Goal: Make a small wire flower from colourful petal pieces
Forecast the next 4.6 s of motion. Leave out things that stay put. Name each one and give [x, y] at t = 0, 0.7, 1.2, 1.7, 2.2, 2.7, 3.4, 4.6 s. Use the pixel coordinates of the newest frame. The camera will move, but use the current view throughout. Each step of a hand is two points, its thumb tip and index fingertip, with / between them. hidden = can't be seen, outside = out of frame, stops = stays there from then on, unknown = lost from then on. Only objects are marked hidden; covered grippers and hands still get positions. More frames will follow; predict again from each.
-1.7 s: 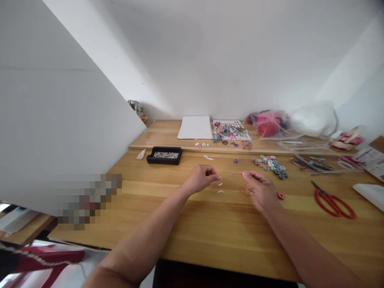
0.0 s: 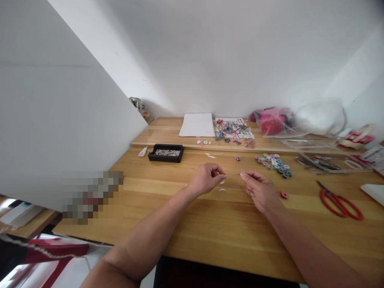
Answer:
left hand: [227, 176]/[224, 177] [228, 179]/[226, 181] [228, 178]/[228, 179] [230, 179]/[227, 180] [232, 180]/[230, 180] [231, 182]/[229, 183] [230, 178]/[227, 179] [232, 182]/[228, 182]
right hand: [241, 174]/[243, 176] [240, 175]/[242, 177] [240, 175]/[242, 179] [236, 177]/[236, 178] [236, 178]/[236, 180] [236, 180]/[236, 183] [236, 178]/[235, 178] [233, 179]/[236, 182]

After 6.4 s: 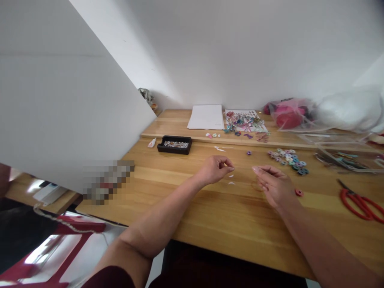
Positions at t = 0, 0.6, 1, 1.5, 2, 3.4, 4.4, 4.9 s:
thin craft wire: [235, 168] [224, 163] [214, 152] [216, 153] [234, 167] [241, 174] [230, 165] [227, 164]
orange thread: [257, 185] [261, 186] [268, 188] [266, 186] [262, 186] [261, 188] [251, 175] [288, 196]
left hand: [234, 169]/[232, 170] [222, 163]/[221, 165] [212, 151]/[211, 153] [214, 147]/[215, 153] [234, 166]/[231, 170] [240, 176]/[237, 176] [229, 165]/[227, 167] [225, 164]/[224, 165]
right hand: [253, 169]/[256, 170] [261, 165]/[264, 166] [272, 160]/[279, 164] [262, 165]/[265, 166] [252, 170]/[254, 172] [247, 171]/[248, 173] [251, 170]/[250, 162] [244, 178]/[241, 178]

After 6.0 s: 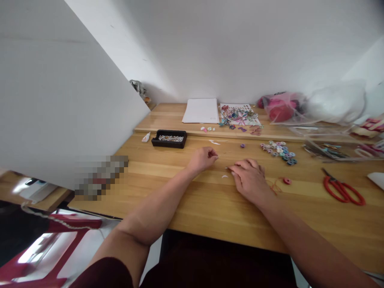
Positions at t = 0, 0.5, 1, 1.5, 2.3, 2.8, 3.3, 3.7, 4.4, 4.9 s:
thin craft wire: [219, 157] [218, 157] [218, 156] [222, 154] [190, 158] [192, 156] [189, 169] stops
orange thread: [275, 186] [261, 179] [260, 179] [240, 168] [244, 167] [243, 167] hidden hidden hidden hidden
small pale pink petal piece: [227, 168] [228, 214] [235, 191] [242, 169] [241, 155] [239, 157] [237, 159] [236, 159] [235, 161] [233, 158]
left hand: [217, 157]/[216, 158] [216, 157]/[216, 158] [217, 156]/[216, 157] [220, 154]/[219, 155] [221, 152]/[222, 154] [223, 154]/[224, 155] [226, 159]/[230, 160] [226, 157]/[230, 157] [230, 159]/[232, 160] [229, 157]/[228, 159]
right hand: [235, 172]/[228, 170] [234, 229]/[229, 213] [227, 242]/[224, 243] [244, 170]/[242, 171] [244, 154]/[241, 154] [243, 156]/[240, 157] [240, 159]/[236, 160] [239, 160]/[235, 160] [239, 161]/[236, 161] [236, 161]/[236, 157]

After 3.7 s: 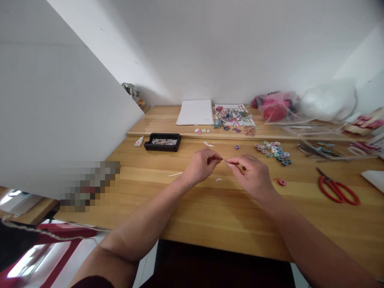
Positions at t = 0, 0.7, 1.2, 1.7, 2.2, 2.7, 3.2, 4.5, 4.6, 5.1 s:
thin craft wire: [181, 173] [184, 171] [182, 173] [182, 172] [184, 169] [185, 169] [187, 172] [229, 151] [234, 153] [252, 167]
orange thread: hidden hidden hidden [271, 182] [274, 183] [273, 181] [274, 182] [245, 178] [246, 177] [258, 189]
small pale pink petal piece: [228, 162] [228, 164] [226, 161] [225, 162] [225, 163] [227, 161] [227, 161] [233, 151] [238, 152] [254, 164]
left hand: [219, 160]/[222, 160] [223, 162]/[225, 163] [221, 161]/[220, 162] [221, 161]/[221, 163] [221, 162]/[223, 164] [222, 161]/[225, 163] [225, 162]/[225, 162] [235, 150]/[228, 155] [240, 152]/[231, 157] [258, 168]/[247, 170]
right hand: [231, 163]/[227, 163] [231, 164]/[228, 164] [229, 164]/[228, 159] [226, 164]/[225, 163] [226, 162]/[226, 163] [228, 161]/[229, 164] [228, 161]/[230, 164] [234, 158]/[232, 154] [237, 159]/[236, 155] [256, 169]/[255, 167]

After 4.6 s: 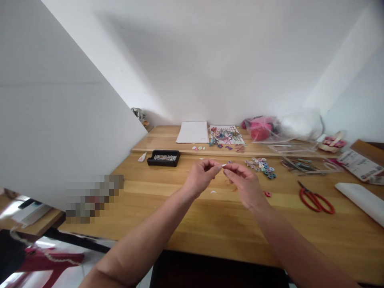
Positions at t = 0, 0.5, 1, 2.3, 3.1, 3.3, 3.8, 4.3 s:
thin craft wire: [221, 166] [233, 176] [239, 182] [249, 188] [263, 193] [257, 194] [218, 200] [211, 186]
orange thread: [232, 186] [239, 194] [240, 196] [263, 207] [256, 205] [252, 203] [230, 194] [229, 186]
small pale pink petal piece: [224, 166] [235, 175] [241, 180] [286, 166] [305, 171] [296, 173] [218, 170] [206, 169]
left hand: [225, 165]/[219, 170] [237, 177]/[231, 180] [244, 183]/[236, 185] [189, 186]/[188, 187] [194, 190]/[191, 194] [193, 189]/[191, 193] [218, 176]/[216, 181] [194, 167]/[193, 165]
right hand: [224, 171]/[224, 168] [236, 178]/[236, 177] [242, 179]/[241, 179] [290, 166]/[287, 166] [309, 172]/[307, 171] [296, 172]/[296, 173] [217, 171]/[220, 173] [206, 166]/[208, 168]

